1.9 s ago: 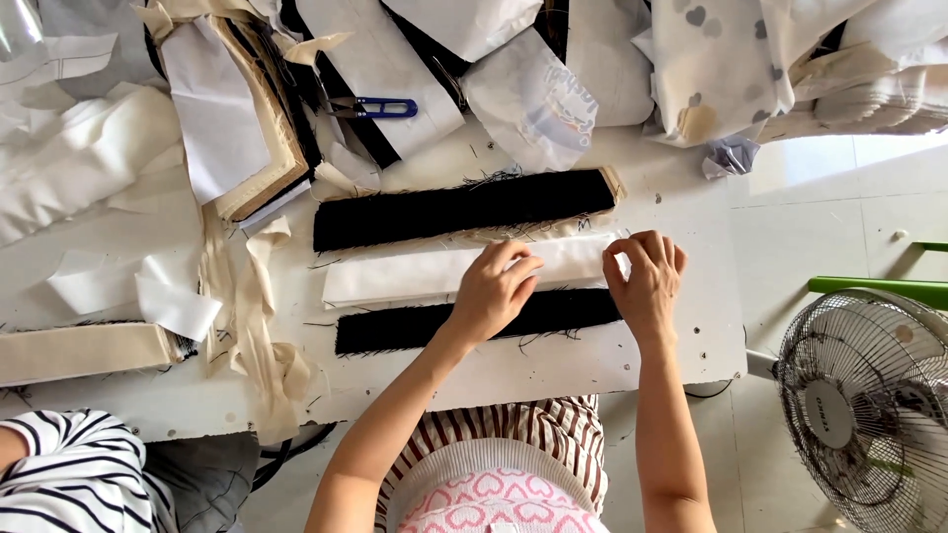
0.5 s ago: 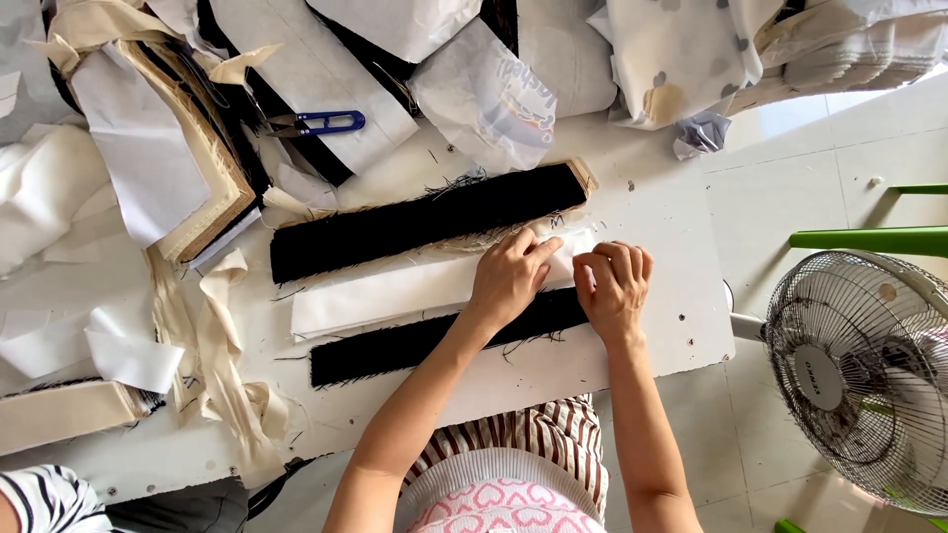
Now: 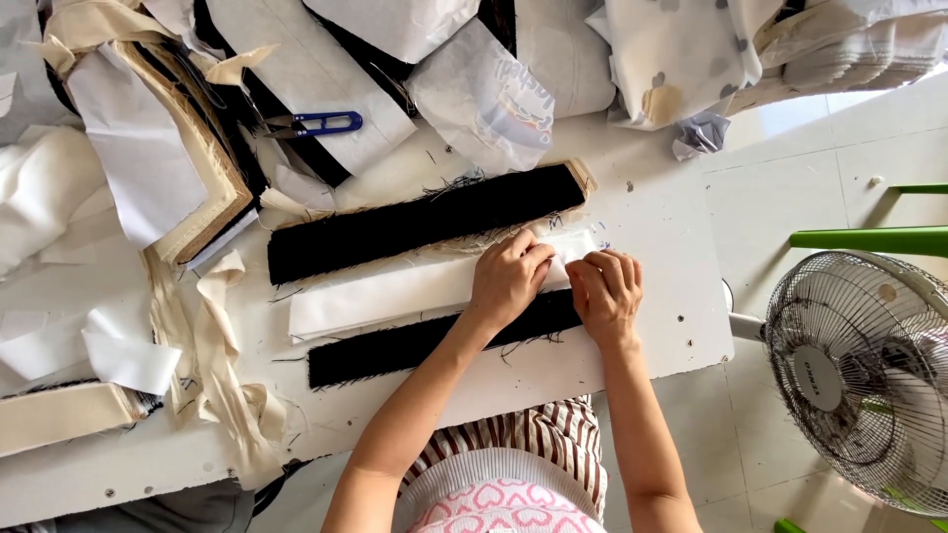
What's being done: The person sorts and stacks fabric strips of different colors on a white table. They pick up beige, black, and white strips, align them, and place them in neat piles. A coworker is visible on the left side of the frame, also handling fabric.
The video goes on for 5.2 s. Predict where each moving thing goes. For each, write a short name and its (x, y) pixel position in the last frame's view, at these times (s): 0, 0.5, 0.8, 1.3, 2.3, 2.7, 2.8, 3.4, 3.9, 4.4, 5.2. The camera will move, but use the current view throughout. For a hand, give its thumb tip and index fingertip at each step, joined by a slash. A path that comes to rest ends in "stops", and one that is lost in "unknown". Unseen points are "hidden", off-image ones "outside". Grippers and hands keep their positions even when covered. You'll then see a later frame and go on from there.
white fabric strip: (441, 284) (442, 283) (441, 284) (442, 284) (496, 329) (492, 321) (491, 321) (482, 326) (473, 334) (488, 327) (506, 298)
left hand: (548, 263)/(549, 257) (557, 265)/(558, 259) (553, 259)/(556, 260) (526, 285)/(527, 262) (309, 374)/(315, 366) (320, 367)/(318, 368) (318, 366)/(316, 367) (319, 363)/(315, 362) (317, 365)/(313, 360) (320, 365)/(314, 358) (347, 328)/(349, 334)
right hand: (571, 264)/(573, 268) (568, 266)/(569, 272) (571, 269)/(586, 249) (583, 269)/(585, 272) (629, 287)/(633, 283) (615, 291)/(617, 290) (612, 292)/(613, 292) (602, 298)/(602, 297) (625, 289)/(605, 298) (625, 293)/(612, 296) (620, 270)/(614, 265)

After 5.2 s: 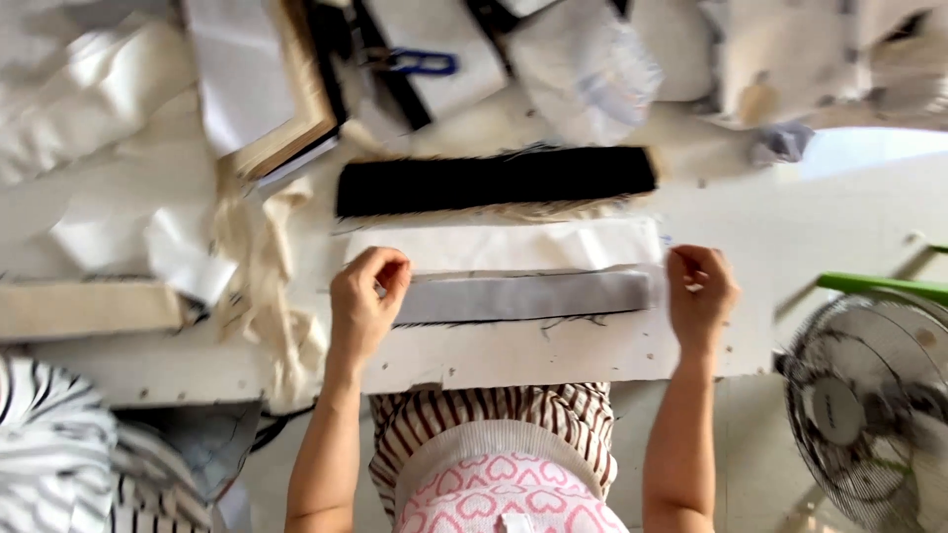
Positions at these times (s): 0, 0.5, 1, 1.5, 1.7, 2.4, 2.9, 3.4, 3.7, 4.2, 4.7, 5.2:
black fabric strip: (496, 181) (496, 181) (496, 181) (496, 181) (496, 181) (496, 181) (475, 179) (509, 174) (530, 195) (526, 284) (521, 299) (511, 302)
left hand: (408, 266)/(409, 272) (626, 259)/(633, 250) (610, 242)/(608, 231) (603, 238)/(603, 229) (607, 234)/(610, 229) (618, 230)/(621, 224) (549, 228)/(565, 215) (377, 192)/(373, 158) (367, 199)/(381, 173) (358, 289)/(361, 280) (365, 299)/(360, 301) (363, 299)/(360, 297)
right hand: (677, 261)/(673, 256) (688, 263)/(685, 262) (687, 252)/(686, 252) (685, 251)/(684, 251) (685, 252)/(683, 252) (683, 251)/(679, 249) (637, 175)/(643, 166) (651, 177)/(656, 175) (668, 233)/(681, 232) (677, 279)/(678, 279) (660, 295)/(656, 301) (651, 297)/(651, 311)

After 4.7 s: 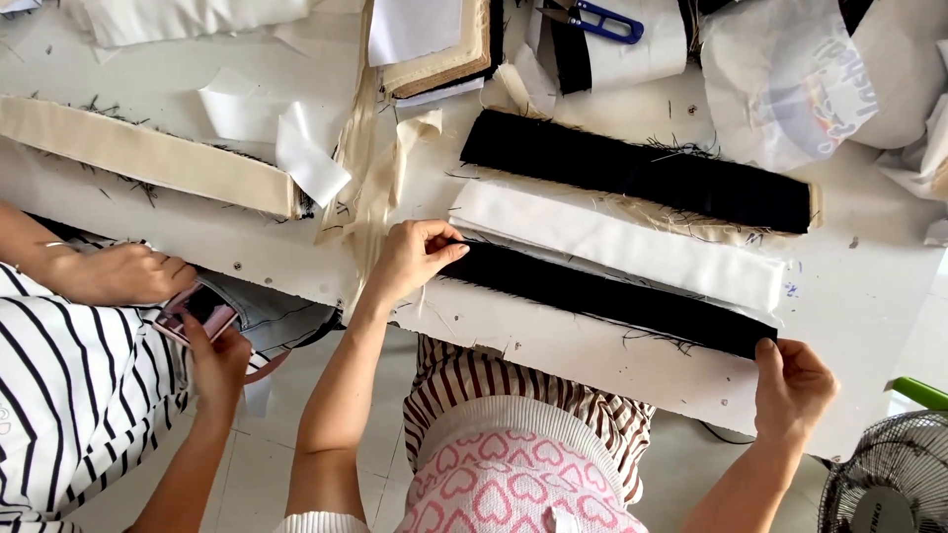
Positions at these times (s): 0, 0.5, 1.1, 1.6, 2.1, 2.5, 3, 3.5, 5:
black fabric strip: (607, 299) (606, 296) (607, 298) (604, 296) (619, 295) (641, 294) (627, 293) stops
left hand: (468, 250)/(462, 250) (465, 249)/(462, 246) (467, 249)/(462, 250) (464, 251)/(460, 249) (466, 250)/(460, 248) (466, 250)/(458, 248) (457, 232)/(453, 243) (450, 221)/(453, 218) (480, 218)/(490, 193)
right hand: (766, 345)/(759, 350) (758, 344)/(754, 359) (756, 345)/(751, 357) (751, 346)/(747, 351) (748, 343)/(748, 347) (767, 341)/(768, 333) (773, 341)/(771, 336) (774, 330)/(770, 333) (760, 278)/(768, 280)

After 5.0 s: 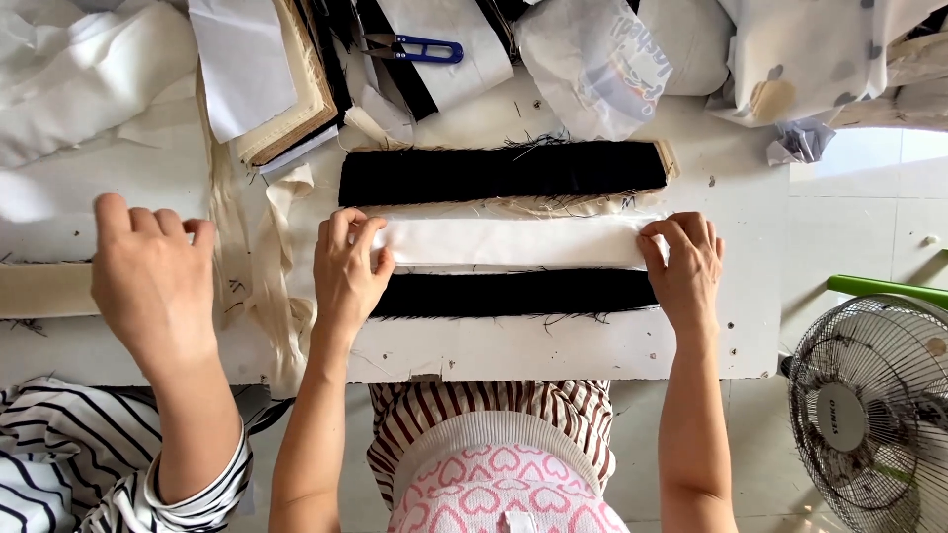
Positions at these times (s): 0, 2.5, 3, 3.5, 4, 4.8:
white fabric strip: (514, 241) (504, 294) stops
left hand: (379, 255)/(379, 230) (306, 291)/(308, 292) (231, 288)/(246, 283) (159, 270)/(174, 271) (64, 276)/(95, 270) (88, 278)/(101, 284)
right hand: (642, 237)/(649, 237) (650, 293)/(657, 283) (642, 288)/(650, 279) (650, 291)/(654, 276) (657, 285)/(663, 268) (654, 300)/(658, 298)

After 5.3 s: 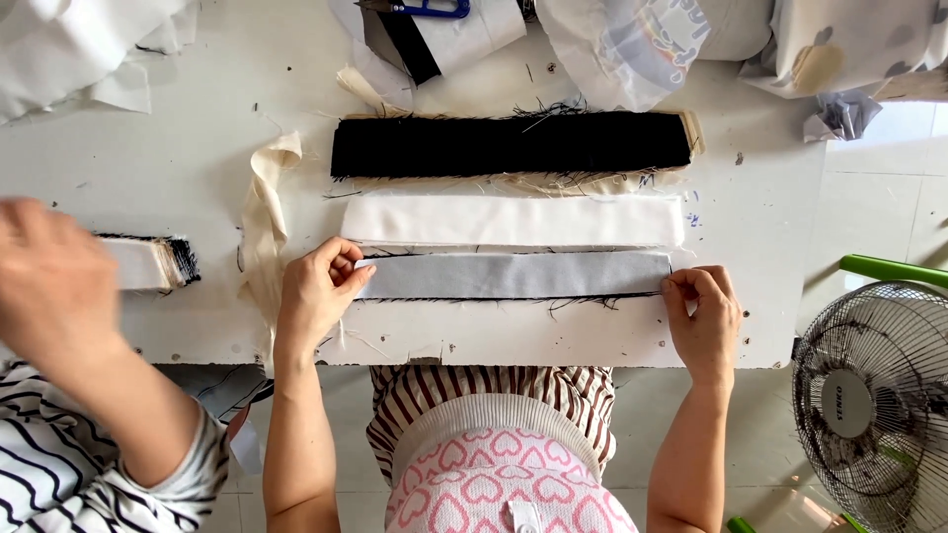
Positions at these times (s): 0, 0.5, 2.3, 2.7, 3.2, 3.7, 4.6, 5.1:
black fabric strip: (511, 145) (511, 145) (511, 145) (517, 139) (519, 137) (528, 137) (523, 137) (489, 197)
left hand: (262, 264)/(266, 263) (370, 272)/(358, 264) (145, 272)/(171, 292) (363, 163)/(349, 133) (374, 157)/(362, 134) (378, 157)/(369, 144) (368, 164)/(370, 160) (425, 228)/(436, 235)
right hand: (670, 283)/(671, 283) (667, 283)/(670, 284) (697, 262)/(688, 260) (677, 139)/(687, 119) (678, 147)/(681, 140) (677, 153)/(698, 127) (668, 151)/(671, 146) (550, 174)/(540, 131)

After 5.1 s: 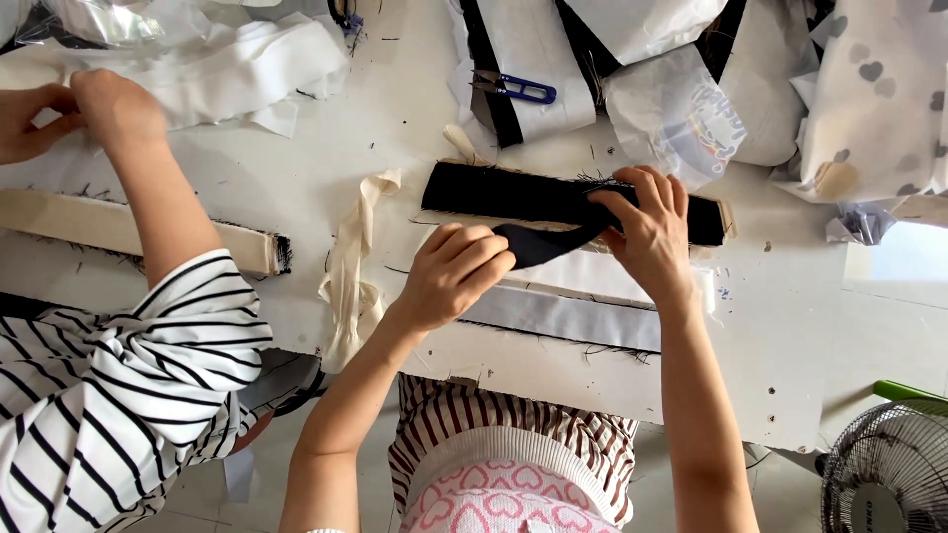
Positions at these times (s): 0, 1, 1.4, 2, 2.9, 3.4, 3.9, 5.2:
black fabric strip: (551, 241) (571, 319) (567, 318) stops
left hand: (504, 251)/(511, 259) (427, 291)/(429, 286) (427, 290)/(425, 289) (425, 291)/(421, 288) (425, 291)/(421, 289) (426, 288)/(419, 300) (427, 293)/(420, 290) (449, 270)/(441, 260)
right hand: (601, 234)/(600, 198) (709, 342)/(712, 342) (701, 341)/(706, 340) (698, 340)/(700, 340) (692, 339)/(694, 340) (693, 340)/(696, 340) (700, 338)/(693, 341) (704, 288)/(711, 281)

